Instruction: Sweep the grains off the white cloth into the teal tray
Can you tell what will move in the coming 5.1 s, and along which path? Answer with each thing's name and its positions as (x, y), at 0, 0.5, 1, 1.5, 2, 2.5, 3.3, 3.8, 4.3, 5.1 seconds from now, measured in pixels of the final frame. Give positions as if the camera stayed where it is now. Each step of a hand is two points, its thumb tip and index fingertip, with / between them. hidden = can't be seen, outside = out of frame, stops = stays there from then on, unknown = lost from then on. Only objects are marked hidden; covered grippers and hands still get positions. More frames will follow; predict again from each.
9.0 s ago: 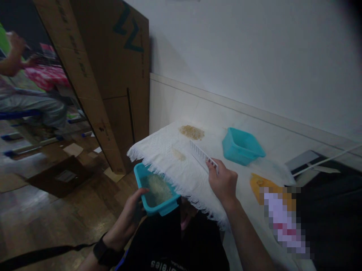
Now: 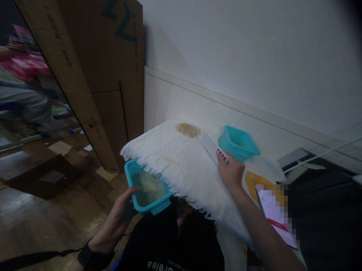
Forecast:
teal tray with rice: (148, 188) (148, 189) (150, 191) (147, 189) (147, 188) (146, 188) (145, 186) (145, 186) (150, 191) (155, 193)
white slotted plastic scraper: (213, 148) (201, 146) (184, 129) (174, 136) (172, 139) (167, 152) (159, 151) (164, 154) (186, 165) (204, 161)
left hand: (142, 189)/(142, 191) (143, 189)/(143, 190) (143, 188)/(144, 190) (140, 186)/(142, 186) (139, 186)/(142, 186) (137, 187)/(140, 187) (134, 185)/(138, 185) (135, 186)/(139, 186) (142, 190)/(144, 190) (148, 194)/(149, 193)
right hand: (218, 153)/(217, 152) (209, 152)/(205, 150) (189, 132)/(186, 130) (181, 139)/(177, 138) (177, 142)/(174, 141) (175, 150)/(171, 150) (166, 149)/(166, 147) (170, 154)/(167, 154) (193, 169)/(189, 169) (210, 159)/(216, 154)

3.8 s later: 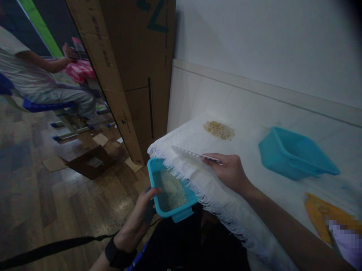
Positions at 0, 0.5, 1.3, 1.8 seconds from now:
teal tray with rice: (172, 189) (177, 196) (183, 200) hidden
white slotted plastic scraper: (195, 157) (223, 176) (245, 171) (228, 172)
left hand: (163, 188)/(165, 187) (170, 194)/(170, 193) (176, 199)/(175, 197) unknown
right hand: (203, 158)/(198, 157) (235, 184)/(226, 180) (257, 172)/(262, 164) (240, 172)/(244, 164)

